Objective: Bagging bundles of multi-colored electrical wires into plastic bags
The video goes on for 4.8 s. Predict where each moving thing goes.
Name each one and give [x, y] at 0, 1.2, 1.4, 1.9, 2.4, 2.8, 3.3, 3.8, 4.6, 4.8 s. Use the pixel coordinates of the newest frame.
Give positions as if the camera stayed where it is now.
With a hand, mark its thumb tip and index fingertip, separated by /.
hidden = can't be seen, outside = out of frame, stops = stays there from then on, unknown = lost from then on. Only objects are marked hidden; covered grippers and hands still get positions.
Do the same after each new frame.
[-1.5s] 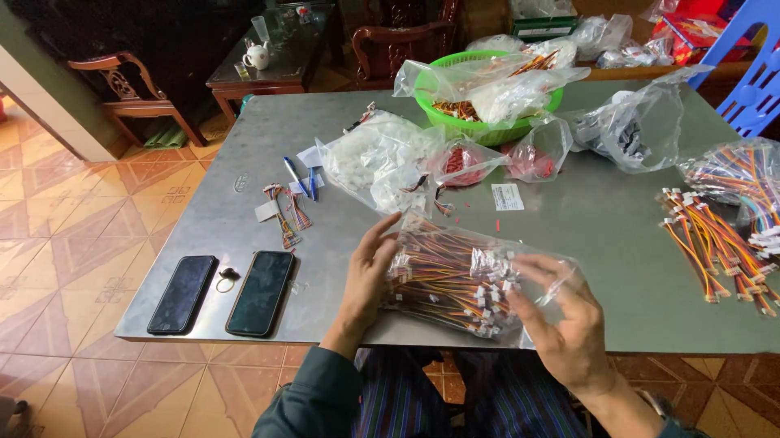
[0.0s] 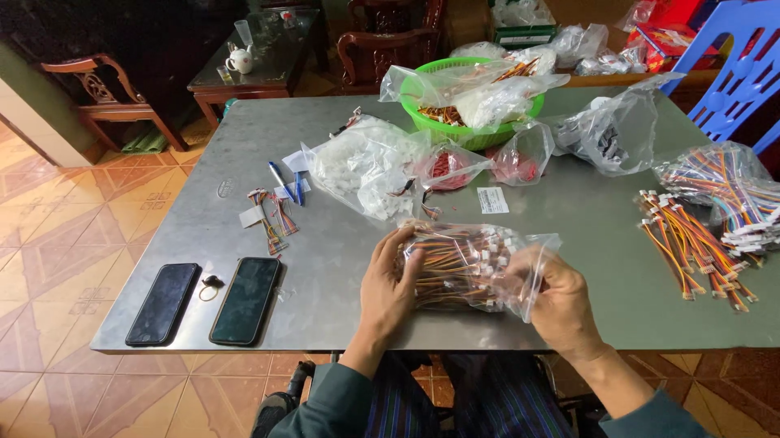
clear zip bag of orange wires: [463, 268] [463, 276] [442, 276] [408, 265] stops
bundle of orange wires with white connectors: [692, 247] [692, 247] [692, 247] [678, 238] [624, 253] [616, 219] [637, 215] [608, 227] [535, 225] [535, 231]
left hand: [422, 252]/[415, 228] [414, 264]/[406, 231] [382, 249]/[384, 235] [429, 291]/[419, 262] [449, 336]/[459, 305] [540, 390]/[550, 394] [577, 353]/[570, 295] [553, 267]/[565, 261] [552, 211]/[551, 196] [551, 212]/[552, 215]
right hand: [498, 280]/[505, 280] [494, 302]/[466, 268] [516, 303]/[495, 277] [651, 243]/[683, 239] [599, 256]/[629, 224] [616, 230]/[621, 225] [608, 192]/[614, 192] [594, 197]/[592, 190] [535, 240]/[543, 216] [523, 239]/[543, 215]

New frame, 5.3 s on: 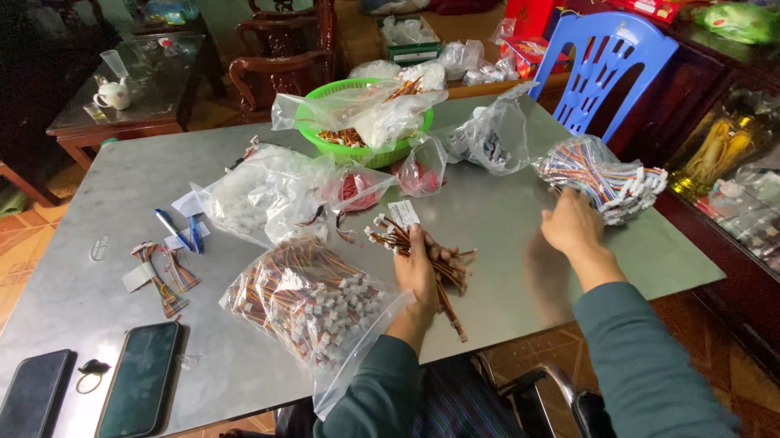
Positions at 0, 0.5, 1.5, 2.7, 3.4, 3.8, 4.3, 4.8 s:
bundle of orange wires with white connectors: [427, 258] [418, 260] [404, 238] [430, 233] [438, 247] [457, 250] [494, 270] [507, 269]
single orange wire with white connectors: [557, 195] [465, 224] hidden hidden hidden hidden hidden hidden
left hand: [412, 223]/[432, 242] [415, 218]/[429, 231] [373, 204]/[394, 220] [433, 197]/[453, 223] [442, 244]/[442, 268] [463, 261]/[457, 276] [482, 291]/[484, 305] [430, 269]/[462, 283]
right hand: [545, 213]/[566, 198] [483, 232]/[485, 236] [444, 271]/[437, 243] [484, 234]/[471, 228] [418, 265]/[426, 193] [421, 270]/[483, 187] [482, 218]/[489, 222] [510, 206]/[514, 208]

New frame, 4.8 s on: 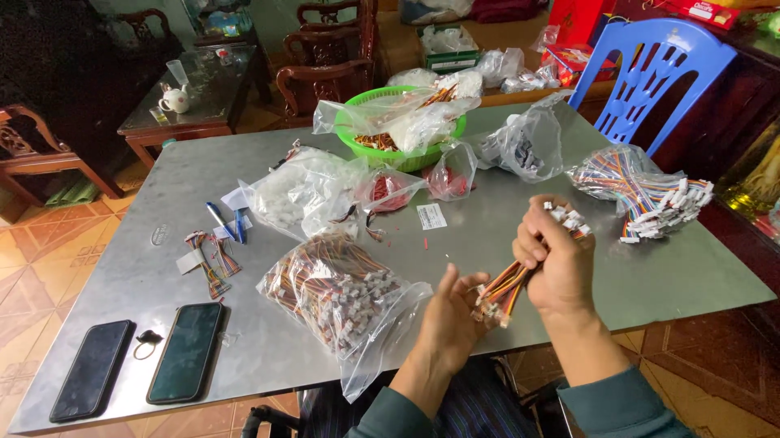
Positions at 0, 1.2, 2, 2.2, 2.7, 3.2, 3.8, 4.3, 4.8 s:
clear zip bag of orange wires: [338, 299] [338, 299] [338, 299] [338, 299] [338, 299] [338, 299] [336, 286] [375, 295] [370, 299]
bundle of orange wires with white connectors: [526, 265] [547, 271] [514, 263] [515, 266] [507, 330] [465, 341] [425, 277] [426, 264] [428, 266]
left hand: [454, 267]/[485, 281] [465, 283]/[469, 276] [532, 315]/[501, 263] [522, 305]/[513, 307] [483, 370]/[475, 380] [425, 373]/[385, 318] [393, 281]/[399, 282] [419, 303]/[360, 240] [441, 301]/[383, 271]
right hand: [533, 206]/[537, 208] [533, 221]/[546, 224] [509, 213]/[505, 217] [508, 216]/[508, 228] [486, 366]/[431, 332] [482, 356]/[440, 319] [445, 303]/[431, 286] [455, 289]/[431, 248] [454, 296]/[434, 264]

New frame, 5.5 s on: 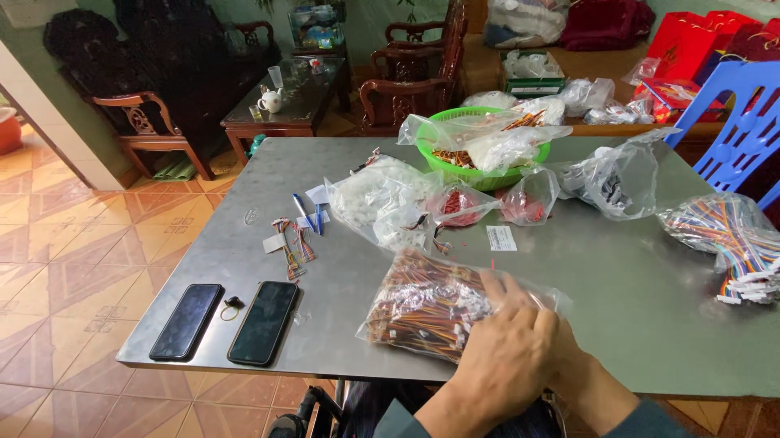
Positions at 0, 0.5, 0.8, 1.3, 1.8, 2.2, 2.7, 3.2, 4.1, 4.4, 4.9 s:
clear zip bag of orange wires: [448, 310] [446, 315] [450, 320] [453, 315] [450, 317] [447, 324] [445, 255] [458, 273] [468, 272] [475, 258] [475, 275]
left hand: [538, 338]/[537, 332] [458, 287]/[457, 286] [470, 296]/[476, 269] [470, 303]/[474, 270] [460, 388]/[464, 291] [465, 377]/[461, 303] [445, 320]/[421, 231] [457, 334]/[446, 251] [463, 322]/[457, 242] [479, 312]/[457, 232] [487, 309]/[465, 255]
right hand: [501, 324]/[488, 297] [489, 304]/[482, 304] [501, 316]/[500, 291] [553, 293]/[552, 273] [529, 277]/[504, 261] [514, 277]/[504, 288] [532, 196]/[525, 213] [475, 314]/[456, 247] [494, 336]/[519, 214] [466, 301]/[485, 241] [477, 277]/[501, 217]

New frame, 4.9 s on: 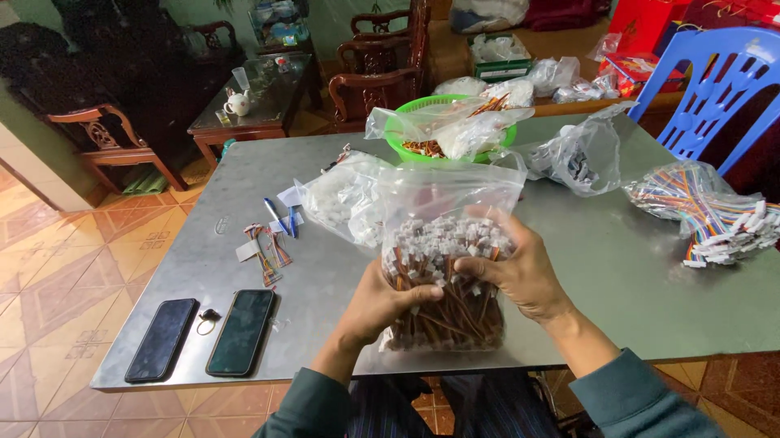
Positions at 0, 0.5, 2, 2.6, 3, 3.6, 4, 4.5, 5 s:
clear zip bag of orange wires: [446, 268] [443, 291] [423, 309] [417, 316] [422, 313] stops
left hand: [459, 301]/[436, 249] [433, 259]/[436, 262] [373, 259]/[381, 249] [372, 260]/[387, 257] [374, 257]/[390, 267] [370, 255]/[394, 268] [385, 274]/[388, 267] stops
right hand: [448, 270]/[468, 207] [448, 266]/[462, 251] [464, 319]/[453, 302] [436, 319]/[437, 296] [441, 350]/[427, 337] [460, 326]/[455, 313] [450, 333]/[454, 323] [443, 328]/[449, 305] [461, 339]/[447, 305]

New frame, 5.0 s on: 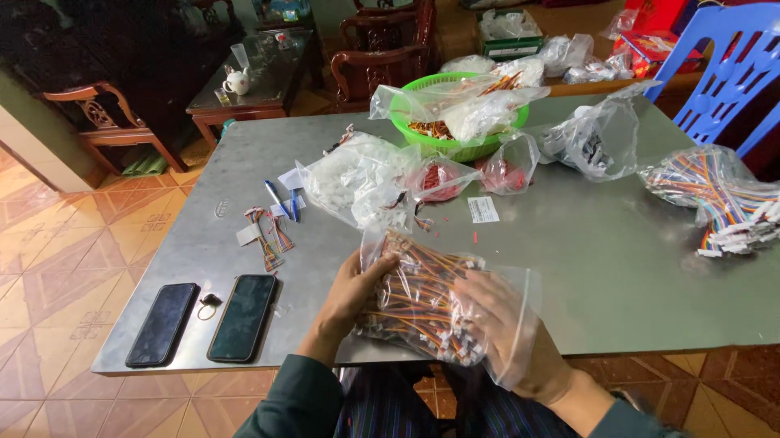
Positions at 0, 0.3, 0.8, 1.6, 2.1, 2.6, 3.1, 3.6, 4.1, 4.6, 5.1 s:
clear zip bag of orange wires: [436, 304] [444, 305] [441, 264] [450, 296] [459, 257] [465, 256] [457, 263] [465, 265] [451, 276] stops
left hand: [396, 260]/[396, 253] [401, 267]/[400, 260] [400, 288]/[400, 253] [442, 319]/[440, 248] [453, 321]/[428, 211] [427, 280]/[407, 167] [393, 239]/[380, 241] [390, 235]/[384, 234] [391, 227]/[388, 209] [393, 225]/[392, 228] [401, 230]/[395, 233]
right hand: [474, 332]/[459, 295] [533, 335]/[506, 312] [522, 232]/[507, 230] [435, 232]/[419, 229] [464, 335]/[471, 211] [505, 302]/[508, 169] [580, 210]/[578, 206] [538, 227]/[572, 237] [414, 244]/[408, 206] [415, 221]/[418, 224] [417, 224]/[429, 227]

